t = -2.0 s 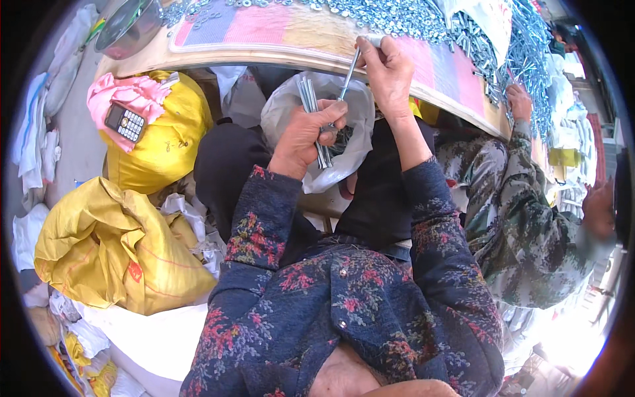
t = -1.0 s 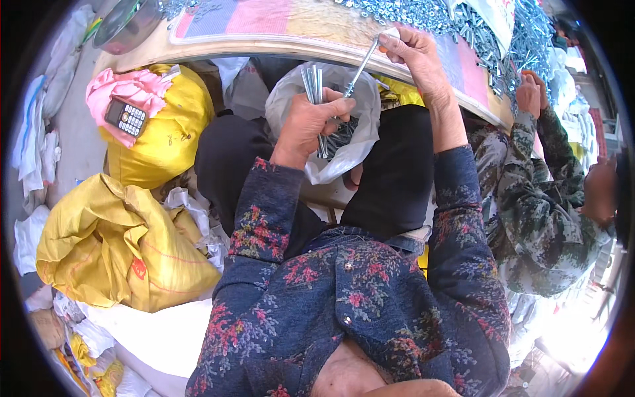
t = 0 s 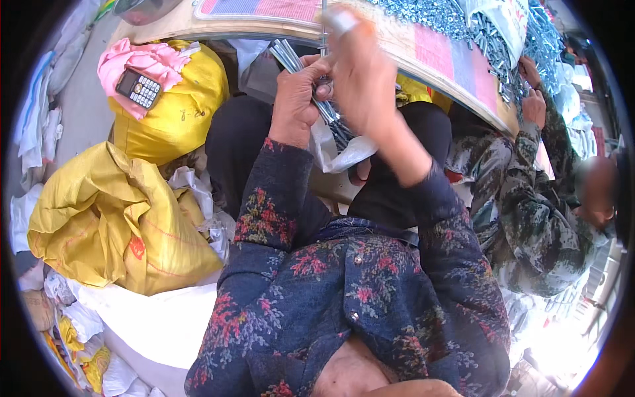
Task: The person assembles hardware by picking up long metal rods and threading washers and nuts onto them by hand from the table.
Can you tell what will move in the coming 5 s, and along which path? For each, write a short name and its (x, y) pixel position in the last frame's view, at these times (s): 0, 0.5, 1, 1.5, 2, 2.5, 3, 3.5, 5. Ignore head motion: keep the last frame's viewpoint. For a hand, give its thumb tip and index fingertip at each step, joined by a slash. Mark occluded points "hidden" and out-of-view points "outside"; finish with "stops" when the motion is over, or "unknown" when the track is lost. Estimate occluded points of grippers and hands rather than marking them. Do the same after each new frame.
bundle of long metal rods: (306, 83) (290, 79) (297, 81) (300, 74) (326, 90) (345, 109) (351, 101) (342, 99) (285, 91)
long threaded metal rod: (323, 36) (303, 32) (319, 35) (349, 37) hidden hidden hidden hidden hidden
long threaded metal rod: hidden hidden hidden hidden hidden (381, 70) (385, 75) (380, 65) (289, 45)
short metal sleeve: hidden hidden hidden hidden hidden hidden hidden (419, 34) (306, 82)
left hand: (326, 59)/(325, 59) (314, 59)/(315, 59) (325, 61)/(324, 62) (334, 78)/(334, 76) (350, 99)/(345, 101) (365, 96)/(369, 107) (379, 94)/(382, 102) (367, 90)/(371, 103) (299, 61)/(314, 67)
right hand: (319, 64)/(330, 47) (321, 89)/(308, 72) (317, 77)/(319, 58) (329, 65)/(333, 73) (343, 79)/(353, 90) (439, 42)/(439, 52) (466, 44)/(462, 45) (432, 33)/(422, 36) (301, 2)/outside

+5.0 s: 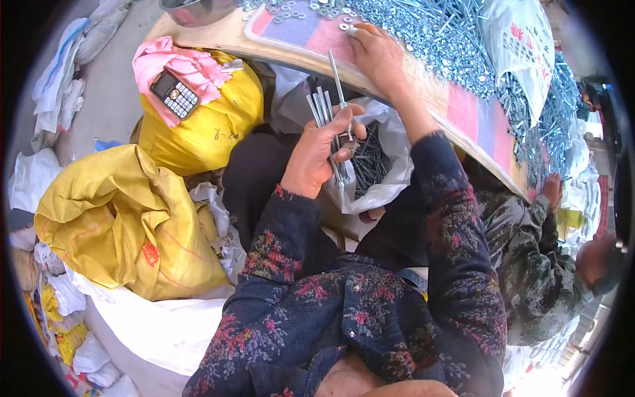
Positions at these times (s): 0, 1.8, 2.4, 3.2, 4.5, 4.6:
bundle of long metal rods: (328, 134) (350, 128) (367, 141) (378, 143) (342, 113) (342, 115)
long threaded metal rod: (339, 89) (377, 93) (397, 107) (418, 114) (366, 75) (364, 67)
left hand: (347, 108)/(358, 115) (378, 116)/(381, 119) (392, 132)/(388, 134) (406, 143)/(401, 141) (365, 106)/(364, 102) (367, 108)/(364, 105)
right hand: (351, 41)/(355, 34) (393, 40)/(398, 44) (396, 126)/(390, 122) (450, 89)/(447, 91) (324, 167)/(328, 152) (353, 133)/(351, 110)

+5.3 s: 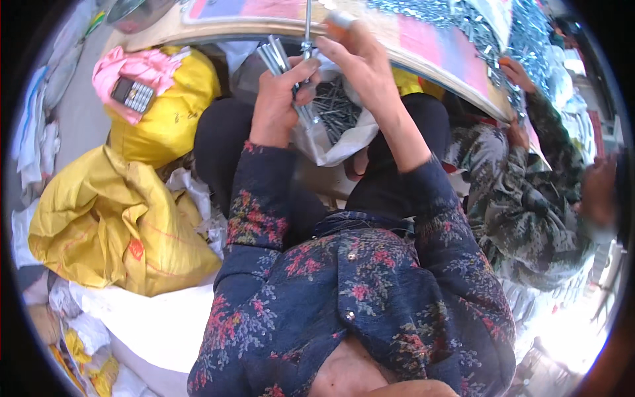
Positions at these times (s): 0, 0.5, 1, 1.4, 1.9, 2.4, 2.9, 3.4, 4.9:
bundle of long metal rods: (289, 79) (303, 78) (342, 101) (340, 97) (336, 91) (310, 85) (302, 81) (307, 80) (334, 96)
long threaded metal rod: hidden hidden (374, 74) (371, 74) (367, 68) (345, 50) (316, 45) (328, 43) (362, 64)
short metal sleeve: hidden hidden hidden hidden (402, 42) (345, 48) (318, 75) hidden hidden
left hand: (312, 64)/(314, 64) (329, 88)/(329, 85) (362, 90)/(365, 104) (362, 90)/(363, 103) (359, 91)/(358, 103) (340, 72)/(339, 80) (326, 62)/(328, 65) (333, 66)/(339, 67) (360, 84)/(360, 90)
right hand: (326, 36)/(326, 35) (341, 67)/(346, 66) (396, 49)/(388, 53) (458, 54)/(461, 58) (413, 34)/(404, 40) (352, 32)/(345, 35) (323, 12)/(336, 13) (336, 10)/(333, 19) (377, 32)/(374, 35)

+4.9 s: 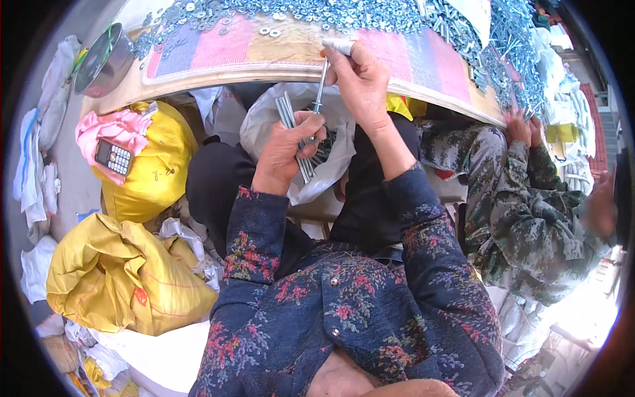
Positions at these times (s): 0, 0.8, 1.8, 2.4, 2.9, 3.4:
bundle of long metal rods: (295, 136) (290, 130) (242, 122) (215, 118) (245, 135) (244, 144)
long threaded metal rod: (320, 93) (322, 80) (250, 72) (236, 81) (255, 85) (266, 88)
left hand: (321, 118)/(323, 123) (318, 114)/(315, 116) (267, 106)/(263, 98) (238, 119)/(240, 114) (265, 109)/(265, 108) (271, 125)/(276, 123)
right hand: (328, 54)/(328, 57) (368, 33)/(374, 42) (215, 187)/(203, 176) (239, 167)/(225, 154) (272, 107)/(271, 91) (261, 110)/(252, 119)

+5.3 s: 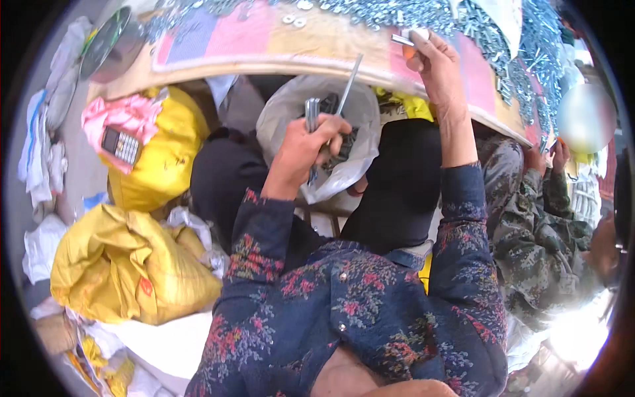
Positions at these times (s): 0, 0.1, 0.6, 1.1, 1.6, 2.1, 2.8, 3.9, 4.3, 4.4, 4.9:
bundle of long metal rods: (312, 131) (304, 138) (283, 145) (270, 153) (266, 159) (265, 141) (239, 139) (302, 147) (307, 143) (306, 143) (293, 153)
long threaded metal rod: (348, 87) (339, 94) (322, 103) (302, 95) (294, 111) (286, 93) (240, 90) (336, 97) (349, 101) (349, 101) (331, 113)
short metal sleeve: (402, 40) (390, 48) (333, 79) (296, 116) (285, 147) hidden hidden hidden hidden hidden hidden
left hand: (338, 124)/(345, 131) (330, 124)/(338, 136) (317, 134)/(322, 138) (292, 130)/(300, 138) (277, 132)/(299, 125) (285, 118)/(297, 109) (248, 105)/(260, 101) (332, 132)/(329, 130) (341, 133)/(337, 131) (341, 134)/(337, 132) (326, 139)/(325, 139)
right hand: (415, 34)/(408, 39) (405, 34)/(398, 44) (338, 61)/(341, 72) (291, 109)/(294, 112) (286, 119)/(292, 125) (304, 23)/(316, 29) (266, 15)/(275, 10) (424, 45)/(426, 40) (418, 37)/(429, 43) (399, 44)/(406, 51) (349, 70)/(353, 69)

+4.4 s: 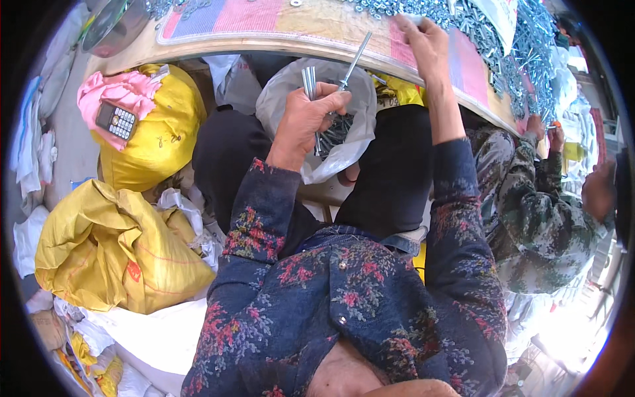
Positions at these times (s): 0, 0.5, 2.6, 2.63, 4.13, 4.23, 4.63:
bundle of long metal rods: (312, 105) (300, 113) (269, 112) (269, 114) (313, 117) (317, 117) (310, 120)
long threaded metal rod: (353, 66) (337, 73) (284, 58) (285, 60) hidden hidden hidden
left hand: (347, 95)/(342, 96) (333, 96)/(331, 99) (285, 87)/(288, 83) (290, 91)/(293, 87) (335, 102)/(343, 115) (340, 100)/(348, 113) (335, 97)/(345, 101)
right hand: (397, 21)/(403, 30) (354, 36)/(357, 38) (289, 68)/(287, 55) (304, 48)/(301, 43) (455, 15)/(458, 17) (459, 19)/(462, 23) (437, 27)/(427, 21)

